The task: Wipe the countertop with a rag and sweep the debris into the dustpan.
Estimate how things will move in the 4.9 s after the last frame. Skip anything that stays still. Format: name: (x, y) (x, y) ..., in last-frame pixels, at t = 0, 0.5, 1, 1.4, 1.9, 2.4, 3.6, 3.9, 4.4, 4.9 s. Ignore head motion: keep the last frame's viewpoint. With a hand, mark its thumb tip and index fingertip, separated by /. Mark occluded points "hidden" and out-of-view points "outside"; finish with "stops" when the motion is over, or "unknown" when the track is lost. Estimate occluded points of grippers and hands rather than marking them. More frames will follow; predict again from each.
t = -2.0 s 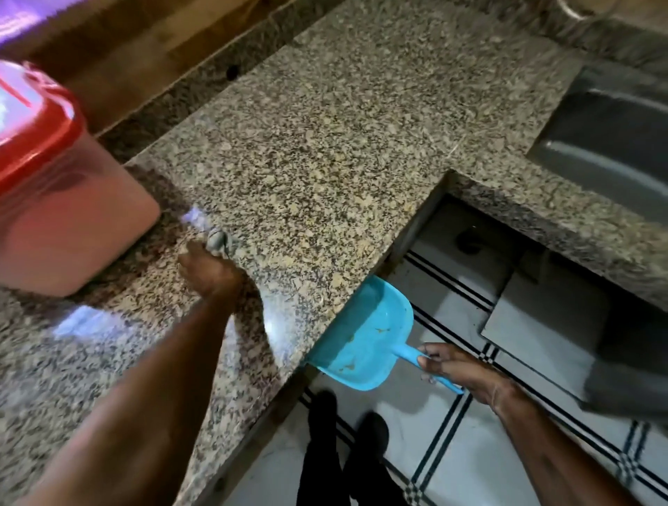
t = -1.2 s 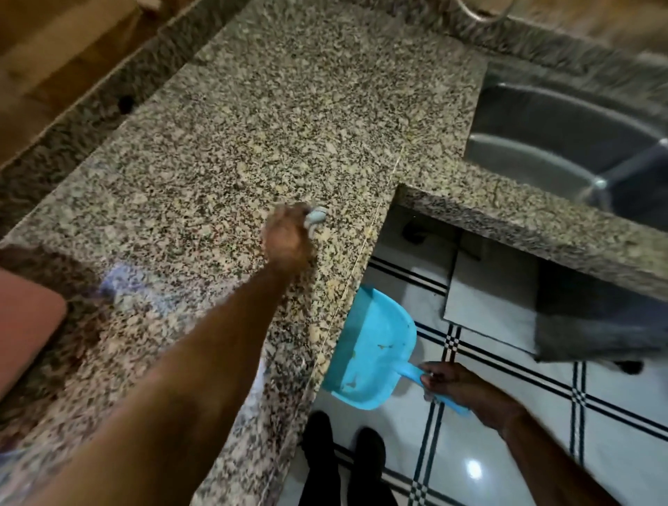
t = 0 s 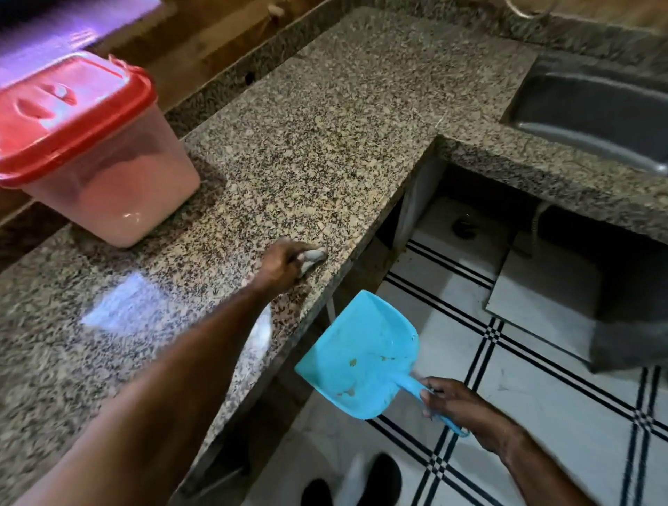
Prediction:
grey-white rag: (311, 258) (266, 342) (180, 415) (246, 340) (231, 365) (222, 350) (256, 346) (274, 328) (290, 330) (240, 363)
blue plastic dustpan: (363, 357) (334, 389) (311, 405) (302, 420) (305, 416) (305, 400) (308, 397) (315, 398) (319, 400) (316, 405)
left hand: (308, 256)/(317, 253) (251, 333)/(267, 330) (173, 432)/(162, 424) (241, 348)/(236, 342) (223, 380)/(214, 367) (217, 354)/(215, 351) (250, 356)/(248, 355) (262, 332)/(263, 336) (276, 338)/(278, 345) (214, 368)/(226, 378)
right hand: (418, 390)/(413, 394) (389, 426)/(383, 427) (368, 445)/(362, 444) (354, 460)/(352, 461) (358, 455)/(353, 454) (362, 420)/(357, 423) (358, 396)/(352, 399) (360, 402)/(356, 407) (369, 400)/(364, 403) (369, 402)/(362, 404)

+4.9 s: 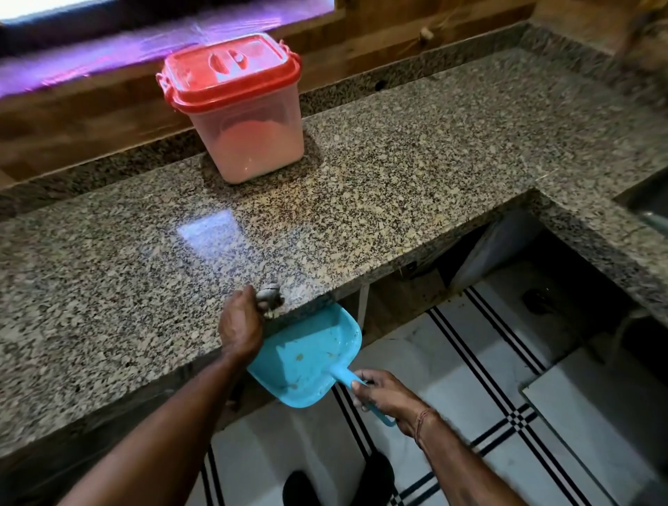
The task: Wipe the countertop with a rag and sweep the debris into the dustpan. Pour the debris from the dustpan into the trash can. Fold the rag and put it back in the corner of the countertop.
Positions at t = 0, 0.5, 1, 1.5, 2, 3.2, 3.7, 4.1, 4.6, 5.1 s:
grey-white rag: (268, 297) (307, 271) (321, 315) (175, 434) outside outside outside outside outside outside
blue plastic dustpan: (308, 357) (310, 360) (316, 365) (252, 428) outside outside outside stops
left hand: (250, 290)/(254, 303) (297, 268)/(296, 273) (306, 326)/(304, 324) (173, 441)/(174, 444) outside outside outside outside outside outside
right hand: (351, 381)/(346, 382) (352, 384)/(350, 389) (349, 392)/(345, 396) (274, 470)/(274, 480) outside outside outside outside outside outside

